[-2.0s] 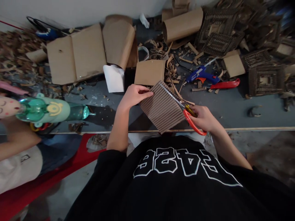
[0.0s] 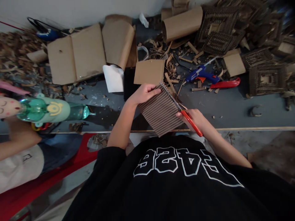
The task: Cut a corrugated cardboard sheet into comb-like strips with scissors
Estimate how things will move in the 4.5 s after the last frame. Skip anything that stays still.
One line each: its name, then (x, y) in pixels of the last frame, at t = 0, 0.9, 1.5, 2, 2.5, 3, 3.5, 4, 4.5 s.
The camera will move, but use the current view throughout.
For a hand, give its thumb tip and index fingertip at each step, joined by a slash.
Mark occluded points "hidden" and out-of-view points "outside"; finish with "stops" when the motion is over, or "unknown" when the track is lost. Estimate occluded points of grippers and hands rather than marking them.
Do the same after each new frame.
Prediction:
corrugated cardboard sheet: (160, 112) (162, 109) (169, 87) (149, 78) (153, 80) (154, 80) (155, 80) (159, 82) (160, 87)
red and yellow handled scissors: (181, 110) (186, 102) (202, 88) (201, 110) (193, 110) (193, 110) (194, 110) (194, 109) (196, 111)
left hand: (164, 90)/(156, 96) (164, 87)/(159, 94) (157, 88)/(156, 85) (149, 89)/(145, 88) (156, 93)/(151, 91) (157, 93)/(151, 90) (157, 93)/(152, 90) (161, 98)/(156, 94) (151, 93)/(149, 91)
right hand: (174, 111)/(187, 121) (176, 106)/(189, 116) (181, 97)/(188, 105) (201, 119)/(196, 118) (192, 118)/(189, 120) (188, 116)/(192, 119) (186, 111)/(198, 121) (185, 115)/(191, 118) (187, 113)/(202, 123)

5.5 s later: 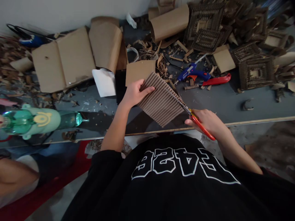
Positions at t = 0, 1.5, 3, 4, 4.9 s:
corrugated cardboard sheet: (160, 100) (165, 107) (165, 115) (148, 84) (144, 81)
red and yellow handled scissors: (190, 113) (190, 112) (181, 100) hidden (187, 108)
left hand: (155, 95)/(146, 91) (161, 98)/(146, 99) (166, 103)/(153, 103) (163, 102)/(157, 100) (160, 99)/(156, 98)
right hand: (181, 118)/(195, 122) (179, 118)/(192, 119) (172, 105)/(187, 114) unknown

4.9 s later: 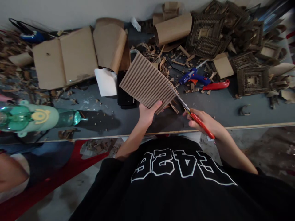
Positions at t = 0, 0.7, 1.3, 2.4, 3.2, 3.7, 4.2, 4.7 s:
corrugated cardboard sheet: (147, 82) (147, 83) (146, 83) (153, 91) (155, 94) (156, 96) (156, 99) (159, 101)
left hand: (162, 101)/(157, 99) (162, 100)/(157, 99) (161, 100)/(156, 98) (148, 97)/(142, 89) (150, 97)/(145, 87) (150, 99)/(146, 89) (152, 100)/(148, 94) (155, 102)/(148, 95)
right hand: (188, 123)/(184, 119) (187, 123)/(183, 118) (180, 115)/(187, 119) (184, 119)/(194, 123) (180, 115)/(194, 122) (177, 122)/(188, 121) (176, 116)/(193, 123) (178, 114)/(189, 120)

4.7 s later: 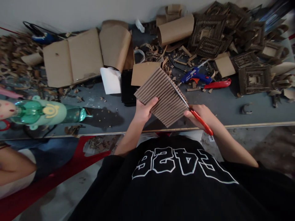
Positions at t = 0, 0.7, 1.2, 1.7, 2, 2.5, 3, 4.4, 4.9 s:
corrugated cardboard sheet: (161, 98) (166, 102) (164, 99) (168, 104) (166, 102) (166, 95) (161, 79) (154, 81) (156, 83)
red and yellow handled scissors: (189, 107) (193, 109) (188, 106) (186, 101) (184, 100) (190, 94) hidden (191, 105) (192, 106)
left hand: (158, 98)/(151, 92) (162, 105)/(155, 92) (159, 102)/(153, 90) (165, 105)/(160, 97) (164, 100)/(161, 98) (160, 88)/(159, 88) (164, 95)/(162, 91) (161, 90)/(156, 83) (162, 91)/(160, 87)
right hand: (180, 110)/(191, 117) (186, 118)/(194, 117) (181, 108)/(195, 116) (178, 103)/(191, 111) (175, 101)/(190, 111) (183, 102)/(192, 110) unknown

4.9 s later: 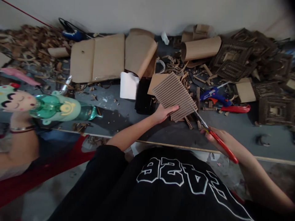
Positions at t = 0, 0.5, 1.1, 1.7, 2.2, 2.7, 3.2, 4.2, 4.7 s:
right hand: (204, 133)/(202, 137) (206, 133)/(210, 143) (203, 136)/(203, 143) (200, 135)/(199, 137) (202, 135)/(199, 139) (201, 134)/(198, 136) (203, 133)/(198, 135) (202, 134)/(198, 135) (202, 131)/(202, 139)

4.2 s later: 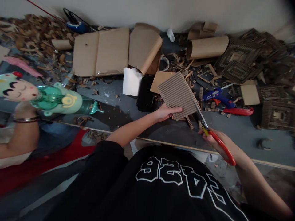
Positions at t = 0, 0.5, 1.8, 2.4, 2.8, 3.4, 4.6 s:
corrugated cardboard sheet: (178, 96) (179, 96) (176, 92) (175, 92) (175, 91) (175, 91) (173, 91)
left hand: (183, 110)/(181, 104) (182, 107)/(181, 103) (182, 109)/(179, 103) (182, 108)/(179, 103) (182, 107)/(179, 101) (181, 109)/(178, 99) (182, 108)/(177, 97)

